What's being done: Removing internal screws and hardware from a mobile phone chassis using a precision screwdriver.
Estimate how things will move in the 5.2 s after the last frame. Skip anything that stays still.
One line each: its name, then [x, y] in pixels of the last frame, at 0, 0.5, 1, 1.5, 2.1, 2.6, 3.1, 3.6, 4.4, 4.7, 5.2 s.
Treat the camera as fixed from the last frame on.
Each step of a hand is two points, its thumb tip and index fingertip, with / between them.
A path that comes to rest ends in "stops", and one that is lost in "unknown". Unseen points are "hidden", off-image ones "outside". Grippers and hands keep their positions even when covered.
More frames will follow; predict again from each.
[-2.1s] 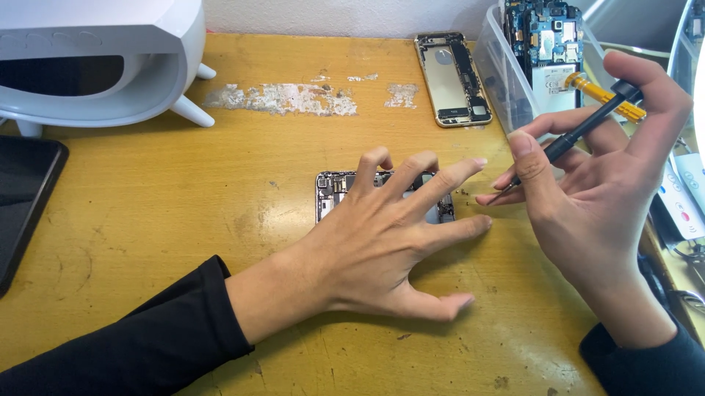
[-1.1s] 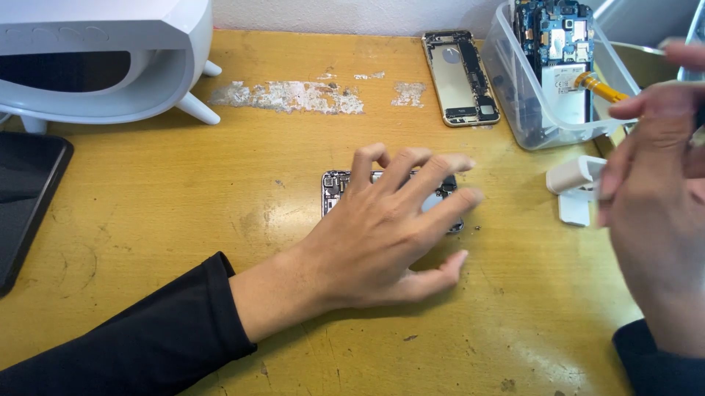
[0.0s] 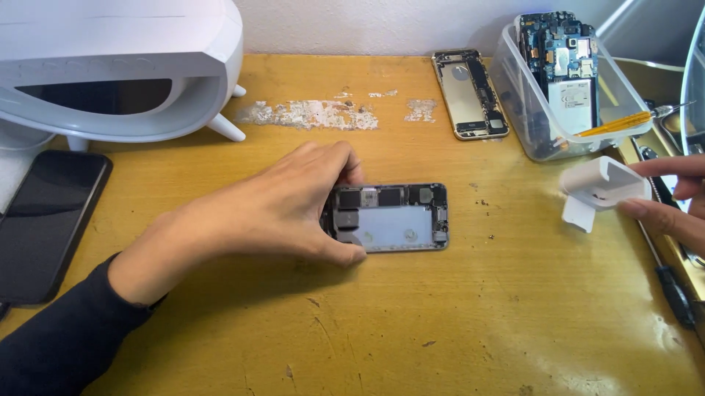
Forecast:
opened silver phone chassis: [383, 218] [357, 181] [401, 185] [406, 205] [414, 205] [410, 197] stops
black precision screwdriver: hidden [527, 163] [512, 185] [528, 185] [548, 146] [531, 163] [493, 177] [491, 174] [478, 167] [479, 167] [502, 169]
white phone stand: [598, 189] [451, 185] [409, 165] stops
left hand: [354, 250]/[347, 201] [333, 194]/[310, 195] [364, 196]/[340, 192] [383, 215]/[411, 172] [405, 237]/[425, 173] [403, 229]/[418, 164] stops
right hand: [622, 208]/[628, 169] [470, 202]/[465, 161] [453, 220]/[459, 172] [474, 194]/[472, 201] [516, 155]/[504, 107] [514, 174]/[538, 127] [464, 191]/[514, 125] [459, 191]/[509, 119] [487, 143]/[499, 90] [470, 154]/[493, 100] [498, 145]/[532, 94]

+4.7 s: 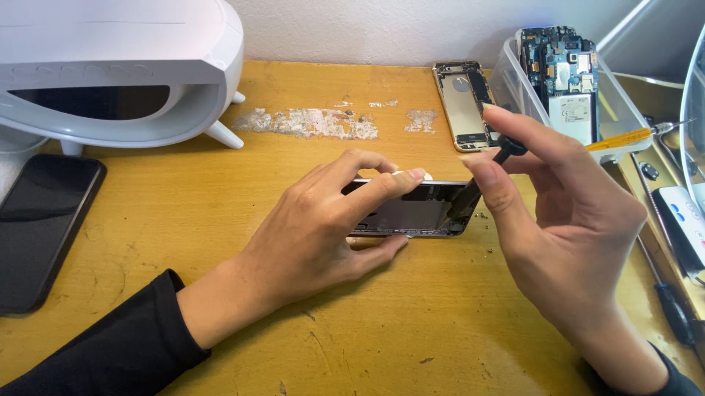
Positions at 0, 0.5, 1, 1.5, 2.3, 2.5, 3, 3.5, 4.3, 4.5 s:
black precision screwdriver: [480, 179] [503, 182] [532, 182] [544, 173] [539, 176] [526, 179] [497, 192] [491, 194] [465, 179] [452, 179]
left hand: [399, 237]/[419, 175] [401, 238]/[416, 177] [485, 244]/[444, 250] [491, 246]/[454, 269] [492, 272]/[479, 282] [495, 244]/[459, 271] [427, 251]/[438, 167] [417, 238]/[439, 170] [415, 236]/[437, 170] [414, 235]/[431, 173]
right hand: [471, 165]/[496, 112] [500, 158]/[535, 108] [538, 136]/[557, 103] [556, 120]/[579, 90] [551, 124]/[573, 94] [536, 143]/[560, 103] [512, 165]/[537, 130] [508, 164]/[527, 135] [449, 156]/[474, 126] [457, 154]/[460, 116]

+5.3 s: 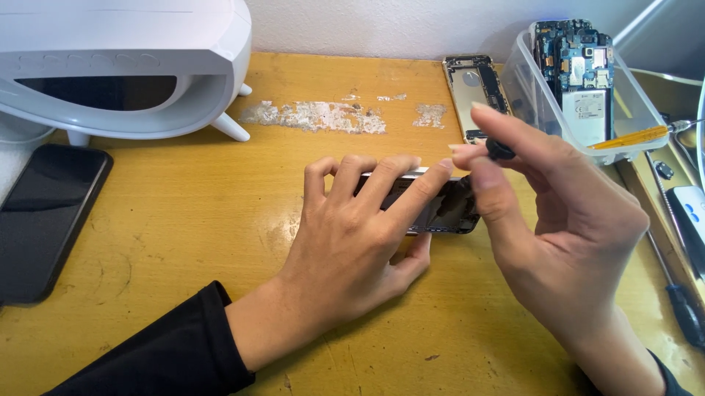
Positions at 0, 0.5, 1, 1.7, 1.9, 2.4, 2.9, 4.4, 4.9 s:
black precision screwdriver: [469, 178] [512, 171] [528, 165] [564, 148] [565, 148] [556, 153] [496, 189] [468, 182] [439, 174]
left hand: [422, 230]/[448, 162] [434, 237]/[438, 174] [440, 215]/[413, 228] [509, 253]/[488, 289] [506, 252]/[486, 288] [511, 271]/[477, 274] [426, 231]/[412, 228] [413, 236]/[442, 174] [411, 234]/[412, 146]
right hand: [471, 165]/[489, 115] [525, 132]/[565, 95] [551, 118]/[587, 90] [605, 93]/[637, 63] [605, 95]/[637, 64] [587, 105]/[620, 77] [489, 165]/[533, 137] [457, 152]/[491, 122] [437, 150]/[444, 104]

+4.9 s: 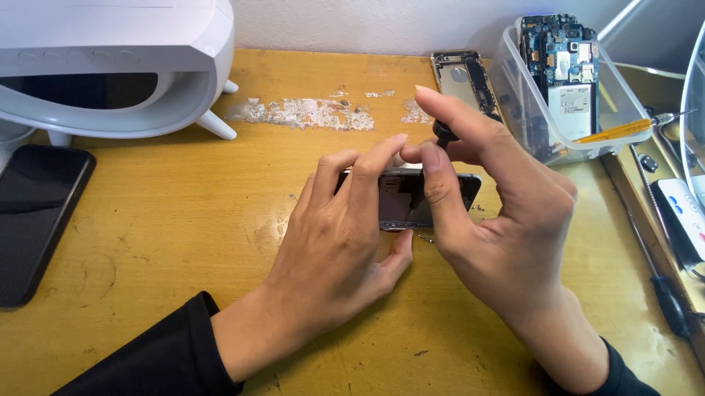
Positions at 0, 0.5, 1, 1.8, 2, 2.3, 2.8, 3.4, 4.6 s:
black precision screwdriver: [427, 171] [438, 169] [435, 177] [460, 171] [459, 171] [448, 178] [447, 179] [439, 179] [498, 158]
left hand: [402, 231]/[400, 143] [402, 231]/[404, 138] [402, 231]/[405, 136] [404, 238]/[416, 147] [406, 237]/[417, 152] [403, 236]/[416, 153] [402, 234]/[417, 157] [401, 233]/[415, 160] [429, 214]/[394, 227]
right hand: [425, 146]/[431, 99] [420, 148]/[441, 104] [418, 156]/[440, 108] [466, 133]/[495, 85] [463, 133]/[492, 86] [450, 144]/[476, 98] [450, 144]/[476, 100] [449, 151]/[459, 108] [536, 104]/[543, 69]

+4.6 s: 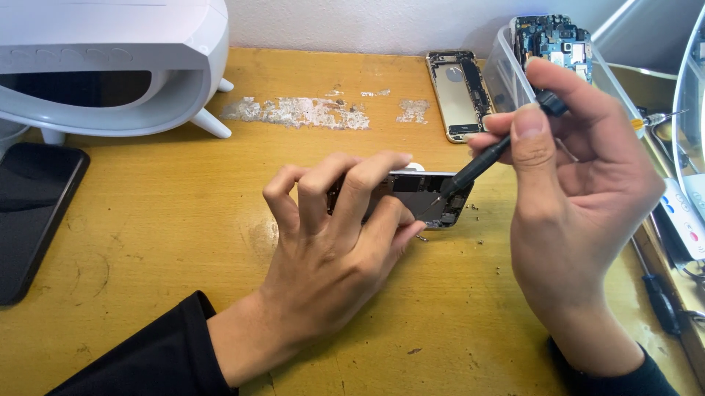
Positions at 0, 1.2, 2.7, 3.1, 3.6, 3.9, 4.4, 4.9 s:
opened silver phone chassis: [401, 198] [394, 200] [389, 201] stops
black precision screwdriver: [487, 158] [528, 143] [429, 195] [430, 194] [396, 172] [403, 173] [388, 178] [386, 173]
left hand: [420, 213]/[385, 226] [480, 249]/[476, 289] [343, 193]/[318, 148] [342, 193]/[316, 148] [342, 188]/[297, 141] [341, 187]/[298, 144] stops
right hand: [524, 105]/[531, 70] [578, 87]/[584, 57] [433, 173]/[460, 142] [433, 166]/[461, 137] [390, 139]/[394, 98] [391, 147]/[407, 103] [372, 164]/[375, 117] [382, 167]/[378, 111]

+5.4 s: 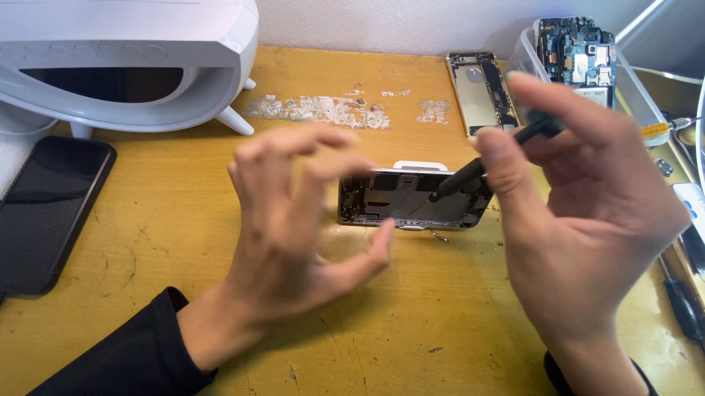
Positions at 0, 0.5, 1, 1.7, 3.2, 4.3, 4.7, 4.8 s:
black precision screwdriver: [475, 168] [481, 169] [573, 134] [578, 132] [574, 135] [551, 143] [542, 147] [541, 147]
left hand: [389, 221]/[364, 173] [401, 215]/[387, 225] [487, 251]/[472, 265] [521, 257]/[506, 263] [507, 295]/[466, 295] [422, 241]/[399, 243] [413, 229]/[394, 228] [415, 230]/[399, 229]
right hand: [481, 128]/[523, 85] [495, 121]/[528, 83] [634, 77]/[664, 45] [636, 73]/[672, 38] [629, 75]/[661, 45] [582, 88]/[629, 55] [569, 95]/[611, 58] [567, 94]/[613, 58]

